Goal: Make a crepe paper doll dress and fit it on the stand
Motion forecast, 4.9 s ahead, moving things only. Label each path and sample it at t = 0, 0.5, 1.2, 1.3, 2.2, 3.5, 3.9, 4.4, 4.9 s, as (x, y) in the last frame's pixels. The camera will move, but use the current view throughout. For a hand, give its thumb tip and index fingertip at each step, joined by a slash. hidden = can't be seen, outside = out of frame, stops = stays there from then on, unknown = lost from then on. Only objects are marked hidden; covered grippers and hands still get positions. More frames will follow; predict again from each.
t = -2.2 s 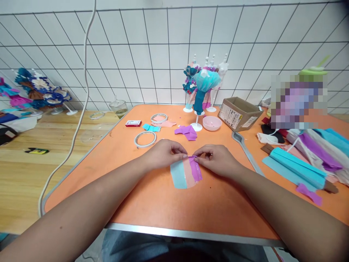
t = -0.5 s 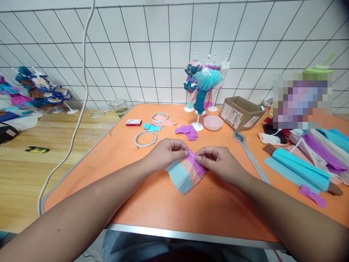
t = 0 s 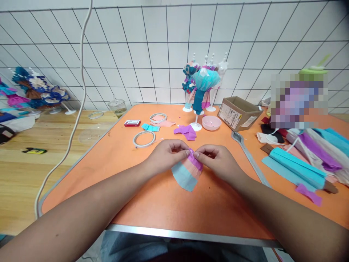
blue, peach and purple striped crepe paper: (188, 171) (188, 174) (184, 173) (181, 177) (183, 178) (188, 173) (189, 175) (191, 178) (191, 178)
left hand: (192, 154)/(191, 156) (191, 153)/(191, 152) (188, 154)/(186, 156) (189, 158)/(187, 161) (191, 162)/(190, 162) (193, 156)/(192, 158) (192, 158)/(191, 159) stops
right hand: (194, 155)/(194, 161) (195, 156)/(194, 161) (196, 153)/(191, 155) (196, 153)/(190, 152) (194, 156)/(193, 156) (193, 158)/(194, 157) (192, 162)/(195, 160) (193, 163)/(196, 162) (194, 163)/(197, 163)

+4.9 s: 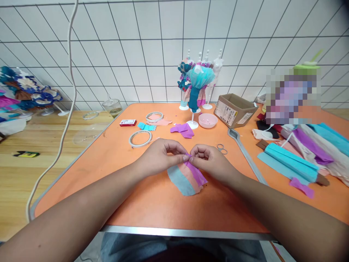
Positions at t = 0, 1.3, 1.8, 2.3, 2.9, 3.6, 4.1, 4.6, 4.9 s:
blue, peach and purple striped crepe paper: (187, 177) (188, 174) (182, 171) (182, 172) (187, 162) (193, 154) (192, 156) (193, 159) (193, 156)
left hand: (189, 159)/(187, 159) (187, 163)/(189, 158) (185, 157)/(186, 157) (186, 160)/(186, 161) (188, 159)/(189, 153) (183, 152)/(184, 151) (187, 152)/(185, 146) (187, 152)/(185, 149) (187, 153)/(185, 152)
right hand: (189, 162)/(193, 161) (190, 161)/(194, 161) (187, 160)/(188, 159) (189, 157)/(188, 158) (195, 150)/(195, 152) (200, 141)/(200, 144) (195, 145)/(196, 148) (195, 146)/(194, 149) (197, 146)/(198, 148)

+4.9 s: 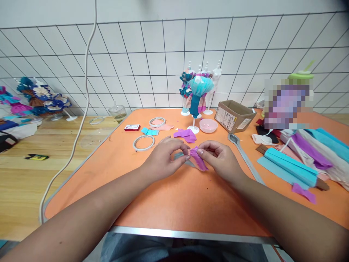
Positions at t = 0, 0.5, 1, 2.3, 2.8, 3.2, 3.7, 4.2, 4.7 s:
blue, peach and purple striped crepe paper: (195, 159) (193, 152) (191, 164) (185, 172) (186, 169) (187, 173) (188, 175) stops
left hand: (189, 157)/(187, 156) (181, 152)/(184, 145) (189, 157)/(189, 157) (187, 156)/(186, 158) (187, 154)/(186, 155) (181, 160)/(187, 154) (181, 163)/(184, 156) (179, 161)/(179, 157) (187, 160)/(186, 159)
right hand: (198, 150)/(199, 152) (202, 145)/(203, 147) (195, 154)/(190, 156) (190, 160)/(189, 162) (192, 159)/(192, 161) (190, 162)/(189, 163) stops

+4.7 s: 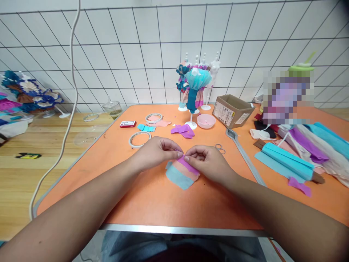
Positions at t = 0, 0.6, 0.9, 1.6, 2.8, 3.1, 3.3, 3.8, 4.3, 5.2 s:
left hand: (183, 156)/(182, 155) (182, 155)/(176, 148) (184, 155)/(176, 149) (186, 161)/(182, 154) (185, 155)/(185, 154) (185, 156)/(185, 156) (185, 156)/(184, 156) (187, 157)/(188, 153) (186, 155)/(187, 155) (186, 155)/(186, 157)
right hand: (185, 159)/(185, 160) (184, 158)/(184, 159) (184, 157)/(185, 156) (184, 164)/(185, 163) (187, 155)/(186, 151) (188, 155)/(185, 150) (188, 155)/(184, 149) (188, 152)/(191, 151) (186, 155)/(192, 153) (189, 155)/(190, 156)

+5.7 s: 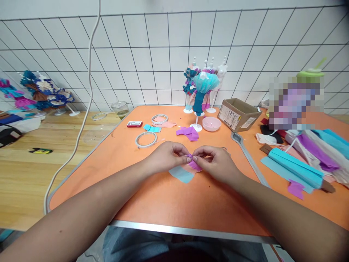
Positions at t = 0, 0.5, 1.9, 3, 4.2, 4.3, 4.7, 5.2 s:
blue, peach and purple striped crepe paper: (186, 170) (192, 155) (187, 161) (191, 166) (187, 163) (186, 164) (188, 167) (189, 169)
left hand: (193, 160)/(191, 160) (193, 156)/(191, 154) (188, 147)/(188, 148) (193, 152)/(192, 153) stops
right hand: (195, 159)/(194, 160) (204, 143)/(204, 146) (198, 148)/(192, 149) (198, 150)/(194, 149) (196, 154)/(194, 156) stops

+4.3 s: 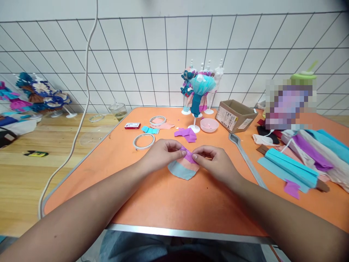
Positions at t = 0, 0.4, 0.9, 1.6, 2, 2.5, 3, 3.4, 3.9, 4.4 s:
blue, peach and purple striped crepe paper: (184, 165) (186, 168) (186, 170) (185, 171) (187, 173) (186, 168) (187, 166) (188, 168) (187, 171) (194, 148)
left hand: (188, 153)/(186, 154) (189, 153)/(187, 155) (189, 154)/(188, 155) (188, 155)/(186, 157) (191, 156)/(190, 157) (193, 155)/(191, 154) (192, 151)/(192, 153) (193, 152)/(194, 154) (195, 155)/(193, 157) (190, 152)/(192, 137)
right hand: (193, 156)/(191, 157) (193, 156)/(190, 158) (192, 155)/(192, 156) (191, 156)/(191, 156) (192, 156)/(193, 158) (194, 153)/(193, 154) (193, 152)/(191, 151) (195, 153)/(193, 150) (195, 153)/(196, 154) (205, 144)/(204, 144)

